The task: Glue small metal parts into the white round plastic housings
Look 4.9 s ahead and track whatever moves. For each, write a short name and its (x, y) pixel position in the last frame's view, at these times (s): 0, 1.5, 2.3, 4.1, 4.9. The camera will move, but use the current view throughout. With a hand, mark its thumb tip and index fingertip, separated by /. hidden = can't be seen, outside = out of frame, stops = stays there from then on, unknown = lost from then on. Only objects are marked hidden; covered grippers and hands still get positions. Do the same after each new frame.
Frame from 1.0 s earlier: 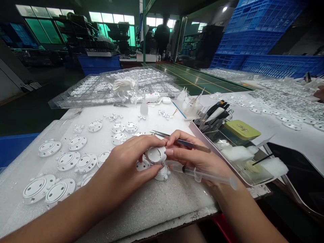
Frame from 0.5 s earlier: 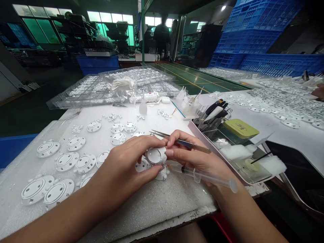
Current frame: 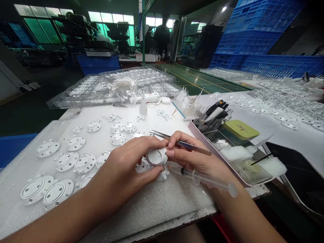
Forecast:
white round plastic housing: (156, 156) (158, 158) (82, 94) hidden (86, 119)
white round plastic housing: (118, 139) (118, 139) (118, 139) (121, 121) (157, 170)
metal tweezers: (182, 143) (183, 145) (186, 129) (194, 134) hidden
clear glue syringe with orange tip: (199, 178) (199, 182) (200, 169) (209, 168) hidden
left hand: (158, 165)/(168, 145) (160, 166)/(170, 149) (96, 105)/(87, 88) (128, 132)/(129, 118) (167, 181)/(170, 162)
right hand: (167, 152)/(173, 147) (167, 158)/(174, 149) (196, 123)/(184, 123) (218, 169)/(215, 160) unknown

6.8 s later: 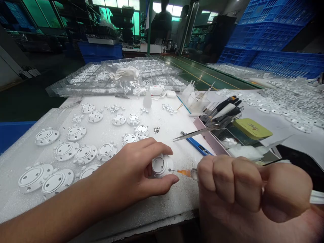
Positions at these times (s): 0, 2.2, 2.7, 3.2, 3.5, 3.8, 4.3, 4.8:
white round plastic housing: (162, 165) (162, 166) (162, 167) (162, 168) (164, 155) (160, 146) (146, 131) (146, 132)
metal tweezers: (196, 132) (197, 133) (198, 134) (200, 134) (200, 134) (201, 132) (196, 130) (184, 136)
clear glue syringe with orange tip: (198, 175) (200, 176) (210, 174) (220, 171) (226, 170) (218, 173) (207, 151) (214, 169)
left hand: (173, 177)/(172, 159) (172, 178)/(172, 161) (172, 178)/(172, 160) (173, 179)/(173, 161) (176, 151)/(172, 142) (172, 145)/(164, 133) (153, 124)/(151, 120) (154, 125)/(153, 121)
right hand: (282, 173)/(278, 213) (293, 178)/(273, 214) unknown

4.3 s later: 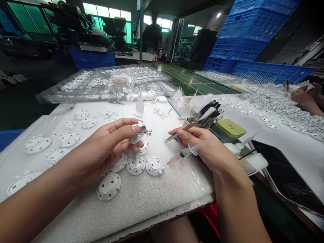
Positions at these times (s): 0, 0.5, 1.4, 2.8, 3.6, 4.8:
metal tweezers: (182, 131) (173, 137) (172, 142) (172, 143) (169, 145) (170, 147)
clear glue syringe with orange tip: (192, 149) (198, 164) (197, 168) (198, 173) (195, 178) (195, 182)
left hand: (143, 127)/(142, 123) (145, 128)/(144, 124) (146, 130)/(142, 126) (146, 129)/(142, 126) (148, 130)/(143, 129) (149, 131)/(145, 131)
right hand: (175, 129)/(172, 135) (170, 137)/(168, 134) (165, 142)/(164, 143) (166, 142)/(166, 142) (164, 144)/(163, 146) (164, 146)/(163, 147)

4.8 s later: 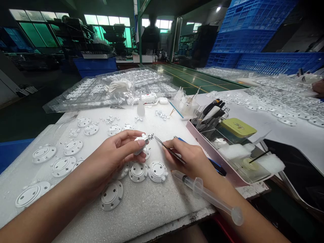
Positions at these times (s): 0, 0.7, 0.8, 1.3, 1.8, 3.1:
white round plastic housing: (141, 144) (139, 143) (139, 143) (143, 145) (143, 146) (152, 157)
metal tweezers: (172, 152) (189, 141) (189, 140) (183, 144) (183, 145) (175, 142)
clear glue syringe with orange tip: (200, 189) (205, 186) (206, 186) (207, 186) (207, 185) (202, 201)
left hand: (148, 136)/(145, 136) (149, 146)/(143, 133) (148, 148)/(144, 131) (154, 152)/(139, 121) (153, 153)/(140, 122) (156, 164)/(153, 132)
right hand: (166, 151)/(165, 152) (183, 139)/(184, 145) (185, 136)/(187, 146) (179, 139)/(183, 149) (179, 140)/(182, 149) (160, 156)/(169, 149)

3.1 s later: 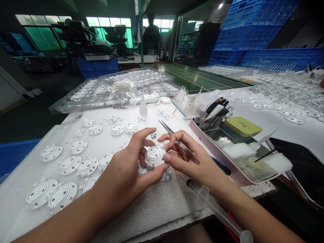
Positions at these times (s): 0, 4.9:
white round plastic housing: (155, 156) (139, 143)
metal tweezers: (178, 141) (185, 146)
clear glue syringe with orange tip: (207, 199) (197, 183)
left hand: (159, 163)/(156, 131) (140, 141)/(132, 129)
right hand: (164, 154)/(172, 148) (180, 147)/(184, 160)

